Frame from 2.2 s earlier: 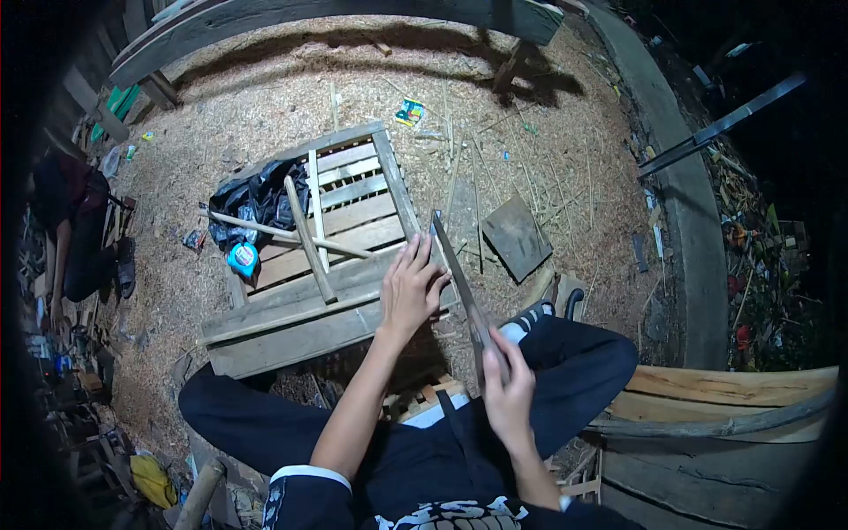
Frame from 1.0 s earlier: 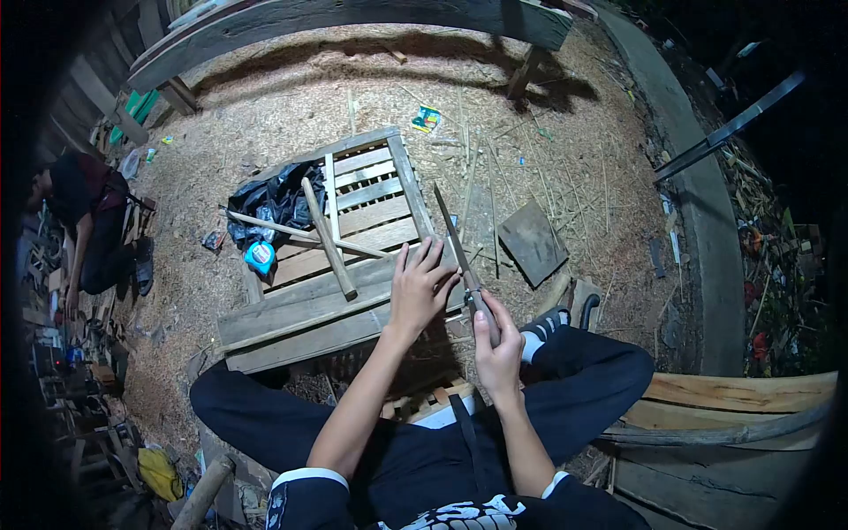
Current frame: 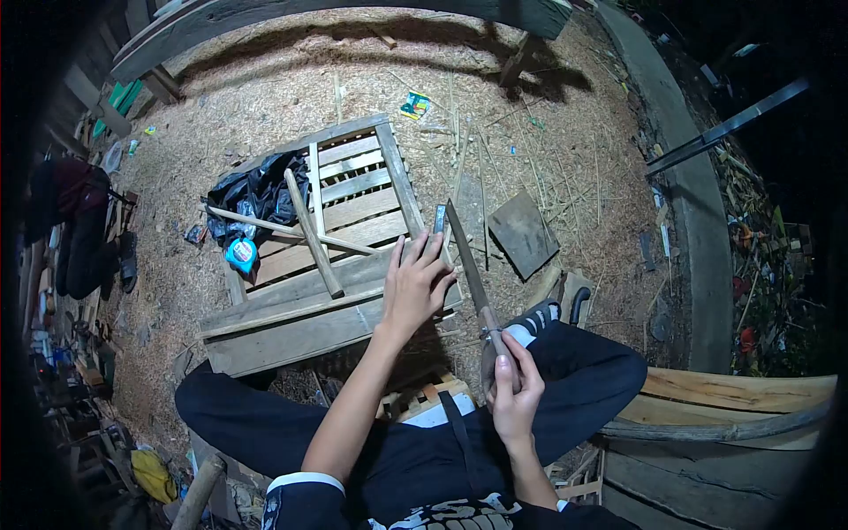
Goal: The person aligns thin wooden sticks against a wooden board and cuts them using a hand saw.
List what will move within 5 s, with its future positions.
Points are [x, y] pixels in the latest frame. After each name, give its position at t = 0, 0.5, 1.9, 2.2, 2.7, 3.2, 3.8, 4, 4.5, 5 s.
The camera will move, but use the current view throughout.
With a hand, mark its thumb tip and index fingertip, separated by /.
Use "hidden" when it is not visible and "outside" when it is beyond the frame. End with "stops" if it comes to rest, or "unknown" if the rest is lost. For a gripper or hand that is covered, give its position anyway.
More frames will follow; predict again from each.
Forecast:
hand saw with brown handle: [484, 309] [480, 316] [484, 332] [479, 311] [482, 320] [475, 301] [478, 300] [476, 299] [478, 322] [470, 281]
right hand: [500, 355]/[499, 336] [493, 355]/[495, 336] [498, 366]/[502, 342] [489, 339]/[491, 319] [492, 350]/[496, 331] [484, 326]/[489, 307] [487, 329]/[492, 310] [483, 332]/[488, 312] [486, 363]/[493, 340] [480, 311]/[483, 291]

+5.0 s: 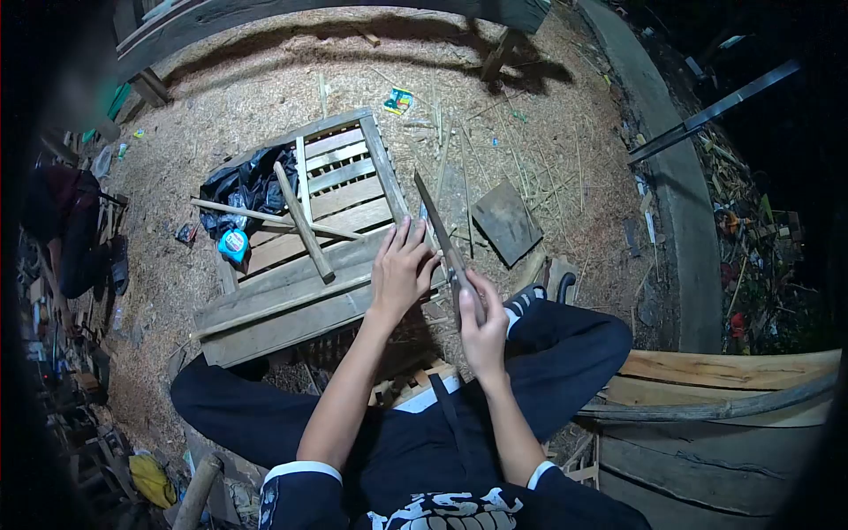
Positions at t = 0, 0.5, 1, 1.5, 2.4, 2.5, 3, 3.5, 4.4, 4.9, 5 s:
hand saw with brown handle: [452, 258] [462, 292] [466, 291] [452, 256] [455, 263] [453, 267] [461, 285] [450, 252] [458, 289] stops
right hand: [463, 286]/[466, 269] [475, 335]/[479, 316] [481, 334]/[483, 314] [465, 283]/[469, 267] [466, 289]/[469, 271] [465, 305]/[467, 288] [472, 331]/[477, 309] [458, 274]/[462, 260] [470, 335]/[477, 313] [476, 329]/[477, 310] [477, 328]/[478, 311]

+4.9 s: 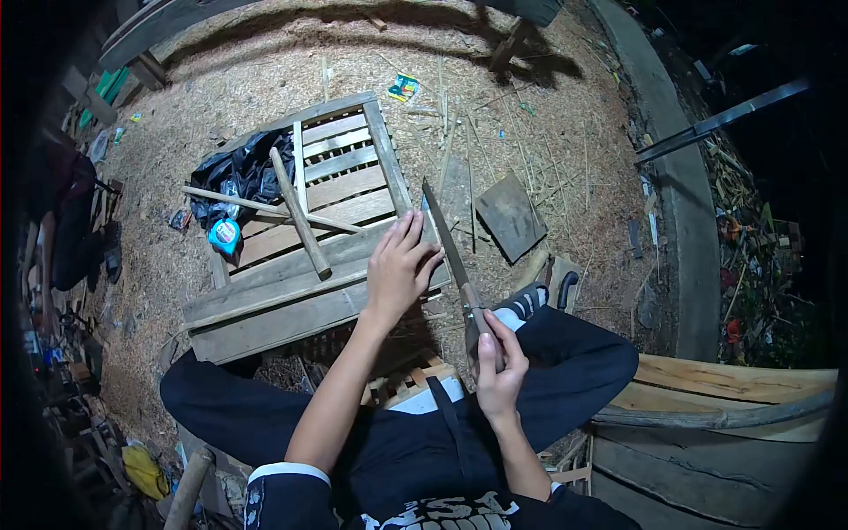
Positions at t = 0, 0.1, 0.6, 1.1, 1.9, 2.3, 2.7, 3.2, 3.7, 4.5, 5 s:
hand saw with brown handle: [466, 288] [468, 287] [461, 265] [461, 281] [473, 308] [465, 289] [469, 294] [476, 310] [474, 299] [475, 293] [477, 319]
right hand: [481, 334]/[483, 314] [482, 334]/[484, 315] [475, 291]/[478, 273] [469, 323]/[473, 301] [486, 348]/[492, 325] [477, 335]/[483, 314] [480, 339]/[486, 318] [491, 347]/[494, 326] [489, 337]/[492, 316] [485, 327]/[487, 308] [485, 352]/[490, 331]

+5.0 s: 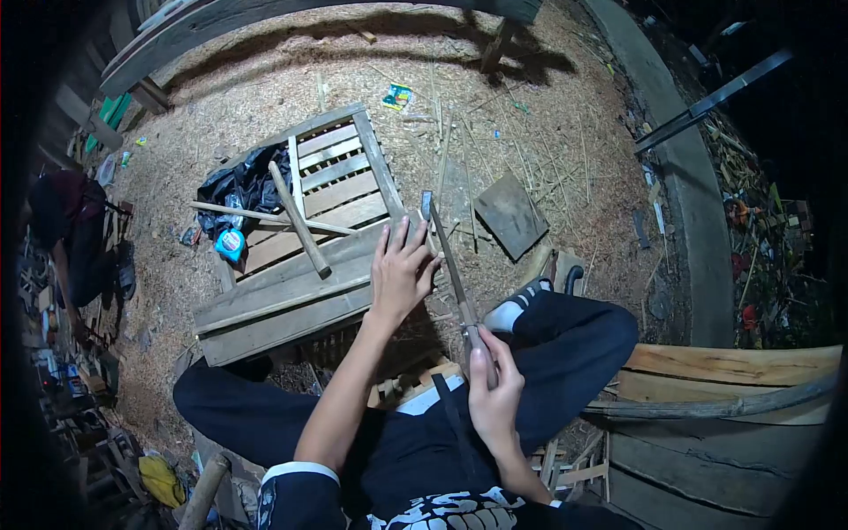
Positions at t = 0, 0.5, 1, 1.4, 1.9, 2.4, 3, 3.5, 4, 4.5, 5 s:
hand saw with brown handle: [465, 309] [468, 300] [463, 293] [456, 276] [453, 265] [448, 260] [449, 257] [452, 272] [450, 279] [455, 283] [457, 291]
long thin wooden stick: [317, 294] [320, 294] [315, 296] [318, 296] [320, 303] [315, 300] [315, 304] [325, 324] [317, 306] [319, 324] [323, 324]
right hand: [474, 341]/[479, 321] [483, 341]/[486, 319] [473, 330]/[479, 309] [466, 306]/[471, 285] [463, 301]/[467, 282] [460, 305]/[462, 284] [459, 302]/[466, 279] [465, 318]/[470, 295] [465, 323]/[469, 302] [470, 324]/[472, 303] [475, 330]/[476, 311]

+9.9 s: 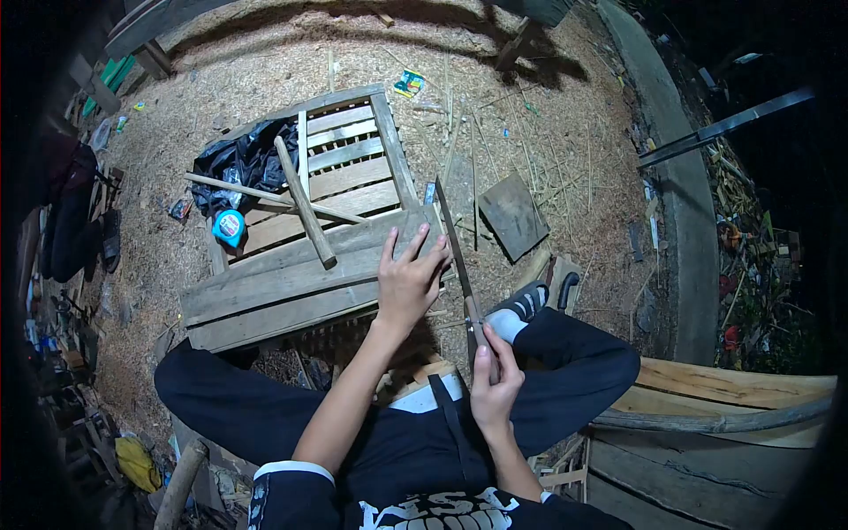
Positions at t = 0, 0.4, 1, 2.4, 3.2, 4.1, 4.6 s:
hand saw with brown handle: [469, 299] [474, 311] [477, 315] [471, 302] [473, 298] [473, 304] [469, 290]

